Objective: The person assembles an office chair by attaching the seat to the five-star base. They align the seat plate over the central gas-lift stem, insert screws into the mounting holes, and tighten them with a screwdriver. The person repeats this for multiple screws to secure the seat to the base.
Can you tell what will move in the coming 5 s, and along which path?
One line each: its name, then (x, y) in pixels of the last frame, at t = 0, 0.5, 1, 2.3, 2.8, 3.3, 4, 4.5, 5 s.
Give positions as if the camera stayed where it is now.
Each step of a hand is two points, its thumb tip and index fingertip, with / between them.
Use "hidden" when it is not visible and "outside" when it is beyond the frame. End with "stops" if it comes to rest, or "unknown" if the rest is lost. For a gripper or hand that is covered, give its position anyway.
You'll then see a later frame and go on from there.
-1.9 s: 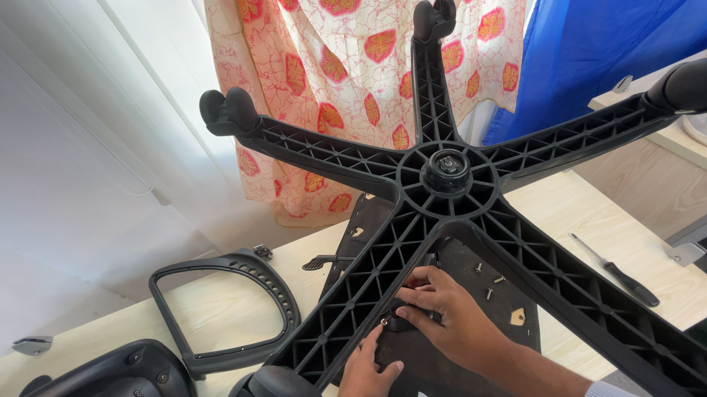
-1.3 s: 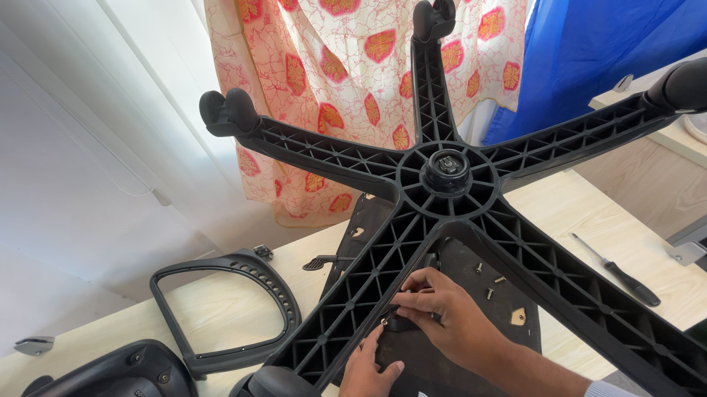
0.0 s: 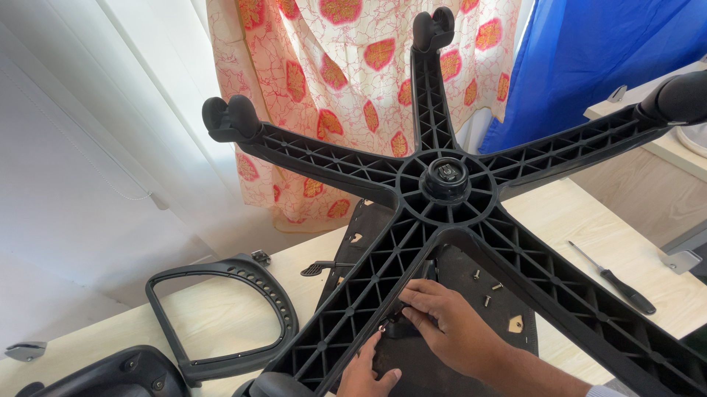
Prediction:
black-handled screwdriver: (407, 315) (403, 313) (402, 308) (405, 319) (396, 333) (390, 326) (411, 325) (418, 328) (428, 333)
left hand: (396, 374)/(370, 338) (396, 373)/(371, 336) (396, 373)/(370, 338) (397, 367)/(374, 325) (392, 348)/(382, 341) (385, 347)/(367, 325) (399, 328)/(379, 315) (391, 333)/(378, 325) (382, 332)/(382, 331)
right hand: (405, 315)/(394, 302) (408, 309)/(397, 297) (407, 308)/(397, 295) (414, 326)/(392, 301) (406, 335)/(389, 322) (397, 326)/(383, 305) (427, 332)/(400, 307) (430, 335)/(410, 315) (441, 342)/(418, 320)

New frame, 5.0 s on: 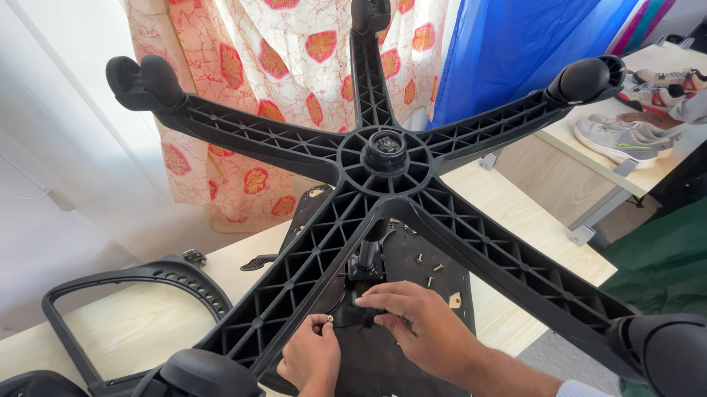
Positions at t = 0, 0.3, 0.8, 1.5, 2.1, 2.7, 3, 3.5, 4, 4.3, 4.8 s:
black-handled screwdriver: (367, 313) (363, 316) (358, 319) (400, 317) (395, 339) (383, 336) (381, 333) (388, 338) stops
small silver screw: (329, 319) (329, 314) (329, 308) (349, 336) (343, 346) hidden hidden hidden hidden hidden hidden
left hand: (327, 325)/(327, 325) (334, 320)/(326, 319) (331, 310)/(326, 316) (348, 336)/(345, 340) (343, 337)/(339, 336) (351, 329)/(346, 332) (370, 325)/(366, 322) (377, 346)/(375, 328) (364, 370)/(353, 339) (362, 377)/(354, 337) (365, 384)/(353, 344)
right hand: (380, 321)/(357, 301) (371, 320)/(356, 308) (364, 326)/(347, 312) (430, 308)/(429, 298) (421, 346)/(425, 326) (403, 349)/(410, 320) (381, 343)/(374, 314) (427, 317)/(421, 308) (430, 319)/(428, 305) (419, 341)/(414, 318) (420, 366)/(416, 354)

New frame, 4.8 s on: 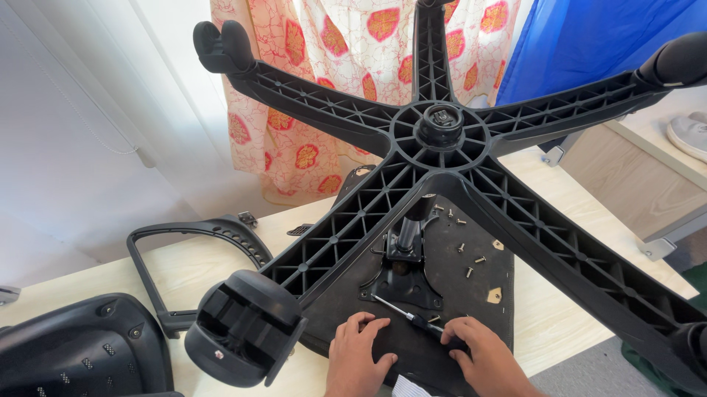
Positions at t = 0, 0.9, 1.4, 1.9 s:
left hand: (393, 364)/(385, 324) (388, 342)/(374, 321) (380, 349)/(373, 328) (393, 316)/(393, 306)
right hand: (451, 356)/(447, 344) (423, 302)/(424, 280) (416, 282)/(428, 263) (453, 323)/(446, 319)

